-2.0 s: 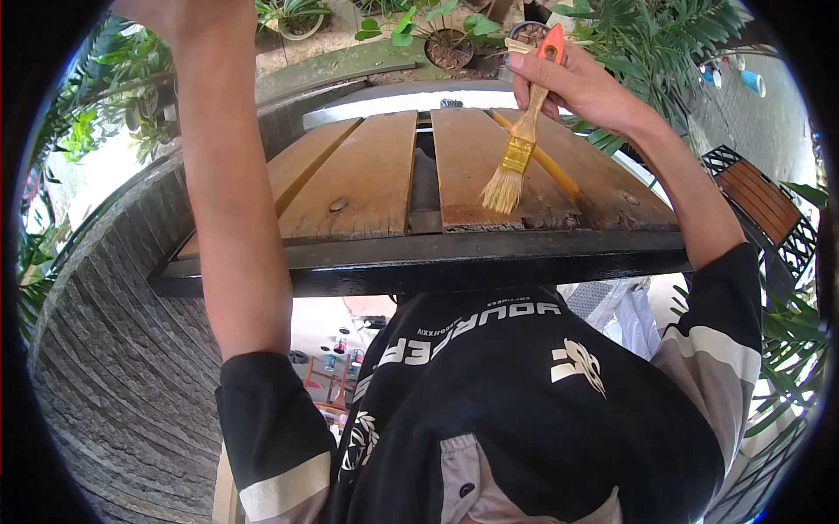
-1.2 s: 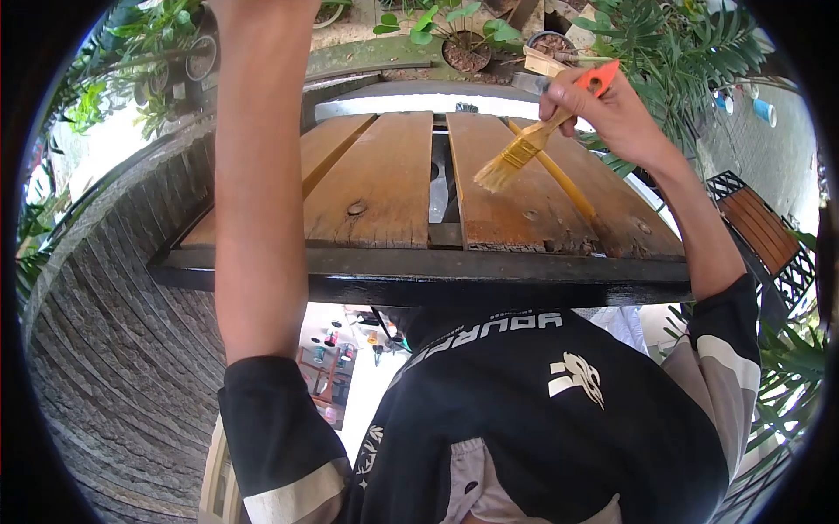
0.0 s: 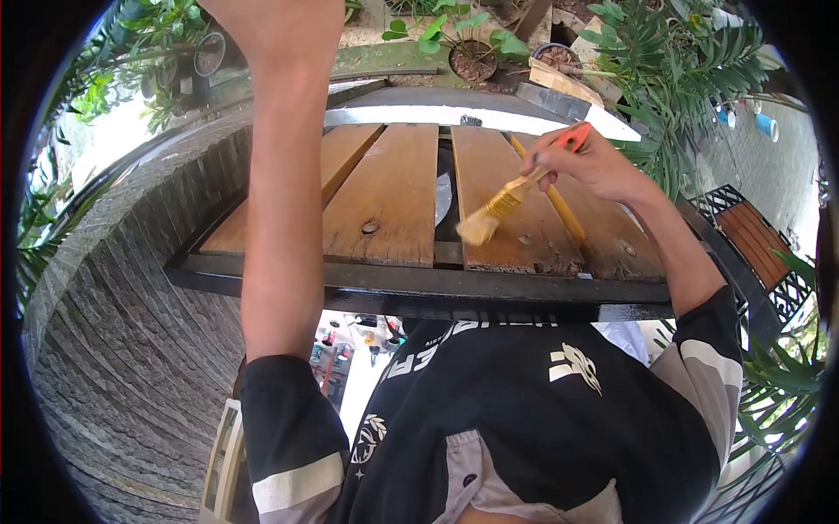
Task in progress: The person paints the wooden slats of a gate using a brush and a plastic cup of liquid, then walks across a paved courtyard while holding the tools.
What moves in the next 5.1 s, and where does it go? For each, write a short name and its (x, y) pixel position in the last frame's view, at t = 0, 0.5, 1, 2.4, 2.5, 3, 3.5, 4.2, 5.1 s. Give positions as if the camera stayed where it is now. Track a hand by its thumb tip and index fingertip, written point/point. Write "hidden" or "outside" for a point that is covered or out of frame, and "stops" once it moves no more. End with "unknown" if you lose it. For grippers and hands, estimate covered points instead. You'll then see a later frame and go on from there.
paintbrush with orange-tipped wooden handle: (518, 191) (531, 169) (485, 164) (476, 137) (486, 131) (475, 137) (470, 122) (493, 137) (492, 140)
right hand: (534, 154)/(527, 168) (554, 104)/(541, 138) (481, 110)/(487, 134) (460, 115)/(474, 128) (469, 97)/(479, 120) (461, 100)/(470, 120) (469, 112)/(480, 112) (490, 124)/(494, 128) (484, 119)/(494, 129)

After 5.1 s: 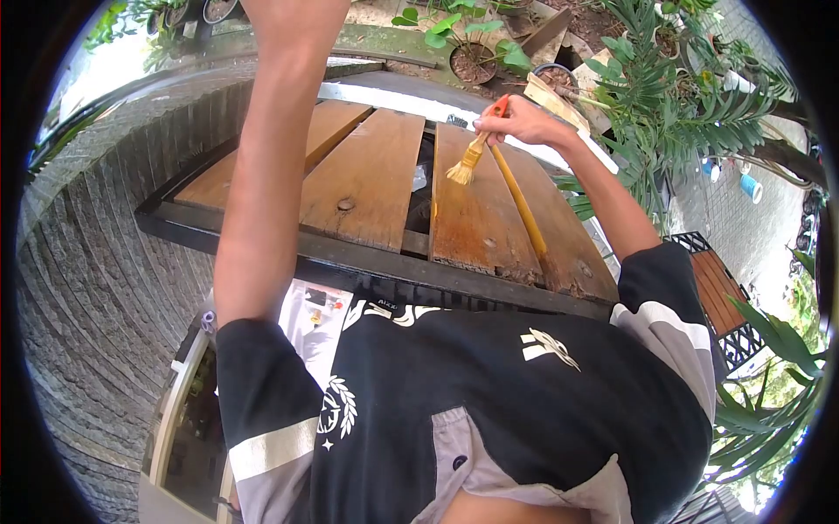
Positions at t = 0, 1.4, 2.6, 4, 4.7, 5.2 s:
paintbrush with orange-tipped wooden handle: (477, 144) (661, 146) (616, 166) (683, 149) (654, 177) (673, 142)
clear plastic cup: hidden (591, 34) (596, 94) (594, 45) (598, 119) (592, 87)
right hand: (475, 124)/(482, 135) (665, 175)/(679, 151) (605, 187)/(623, 184) (729, 197)/(707, 158) (726, 166)/(673, 160) (745, 150)/(698, 139)

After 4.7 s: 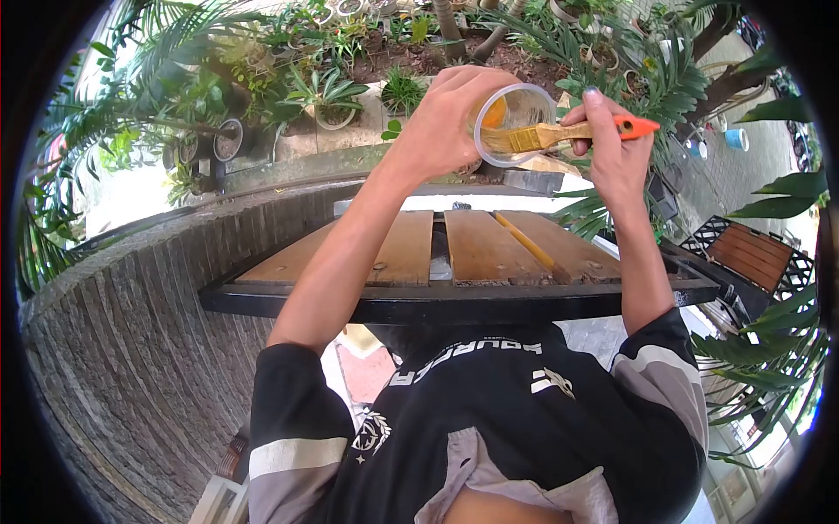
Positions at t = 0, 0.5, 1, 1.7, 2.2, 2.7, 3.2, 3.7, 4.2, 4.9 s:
paintbrush with orange-tipped wooden handle: (557, 134) (565, 108) (560, 98) (555, 104) (546, 125) (529, 158) (498, 207) (502, 203) (492, 199) (491, 191)
clear plastic cup: (510, 124) (501, 109) (490, 93) (487, 98) (483, 98) (425, 69) hidden hidden hidden hidden
left hand: (509, 136)/(516, 83) (507, 145)/(506, 80) (499, 126)/(487, 67) (489, 122)/(482, 69) (481, 121)/(479, 72) (458, 73)/(412, 26) (462, 73)/(410, 26) stops
right hand: (587, 90)/(566, 118) (609, 73)/(582, 95) (598, 76)/(575, 87) (571, 94)/(567, 98) (551, 129)/(558, 128) (534, 104)/(541, 134) (482, 176)/(501, 195) (483, 179)/(504, 191) (478, 169)/(494, 184) (478, 173)/(494, 185)

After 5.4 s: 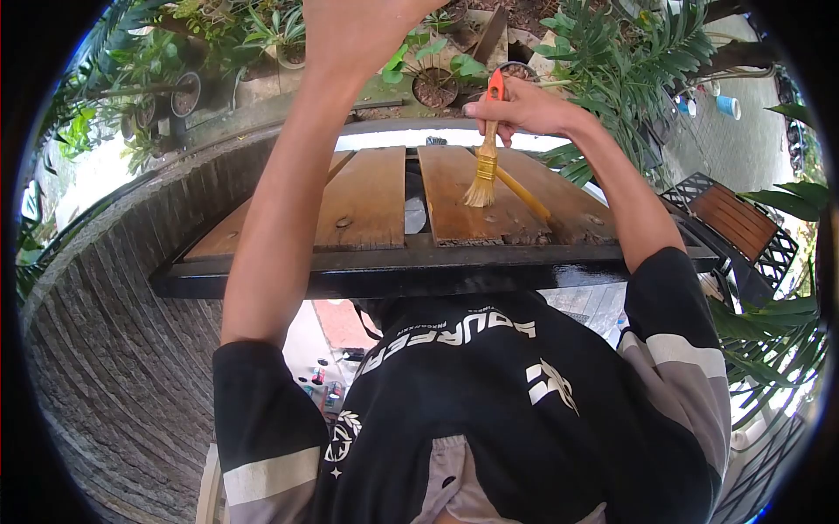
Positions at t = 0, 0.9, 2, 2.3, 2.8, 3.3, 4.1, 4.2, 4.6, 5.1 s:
paintbrush with orange-tipped wooden handle: (488, 147) (469, 141) (469, 157) (463, 154) (483, 153) (490, 143) (482, 64) (501, 24) (537, 444) (545, 485)
clear plastic cup: hidden hidden hidden hidden hidden outside (91, 273) (211, 433) (370, 434) (488, 420)
right hand: (468, 112)/(487, 135) (456, 137)/(469, 137) (459, 152)/(465, 151) (458, 149)/(465, 153) (465, 135)/(483, 146) (467, 103)/(488, 126) (479, 47)/(494, 51) (515, 9)/(513, 10) (555, 450)/(553, 437) (547, 484)/(546, 485)

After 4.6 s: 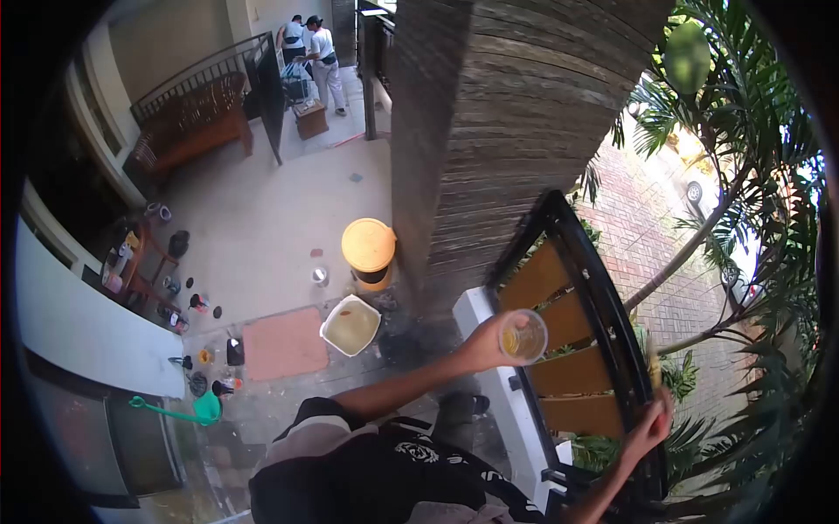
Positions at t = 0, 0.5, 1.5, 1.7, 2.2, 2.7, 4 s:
paintbrush with orange-tipped wooden handle: (657, 384) outside hidden hidden hidden hidden hidden
clear plastic cup: (519, 337) (484, 478) outside outside hidden hidden hidden
left hand: (523, 360)/(523, 313) (480, 500)/(500, 466) outside outside unknown
right hand: (657, 403)/(659, 391) outside unknown

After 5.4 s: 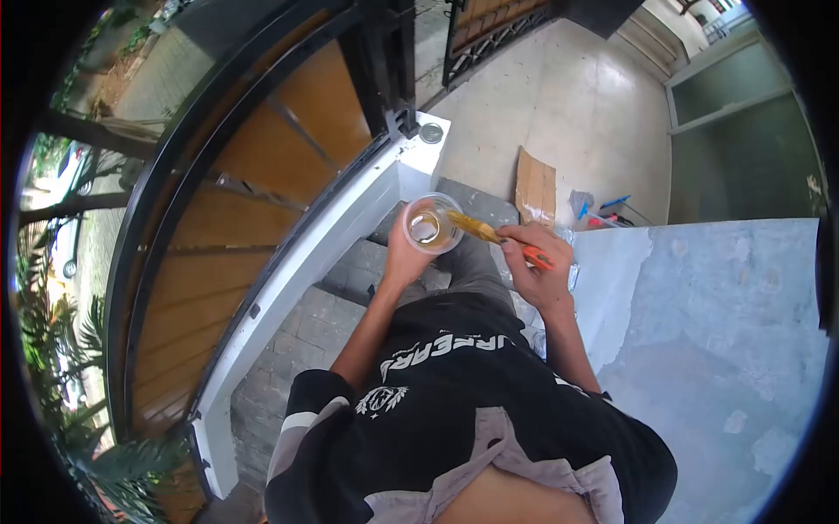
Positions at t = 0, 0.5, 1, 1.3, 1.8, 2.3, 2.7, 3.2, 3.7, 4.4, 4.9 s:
paintbrush with orange-tipped wooden handle: (496, 237) (597, 164) (600, 100) (542, 64) (473, 25) outside outside outside outside outside outside
clear plastic cup: (431, 225) (536, 162) (549, 105) (501, 75) (450, 46) (403, 16) outside outside outside outside outside
left hand: (451, 243)/(429, 206) (548, 176)/(536, 149) (561, 116)/(546, 96) (514, 82)/(499, 69) (462, 45)/(446, 40) (411, 17)/(399, 13) outside outside outside outside outside
right hand: (507, 241)/(503, 234) (605, 166)/(600, 163) (612, 101)/(604, 102) (554, 61)/(547, 65) (480, 24)/(477, 23) outside outside outside outside outside outside

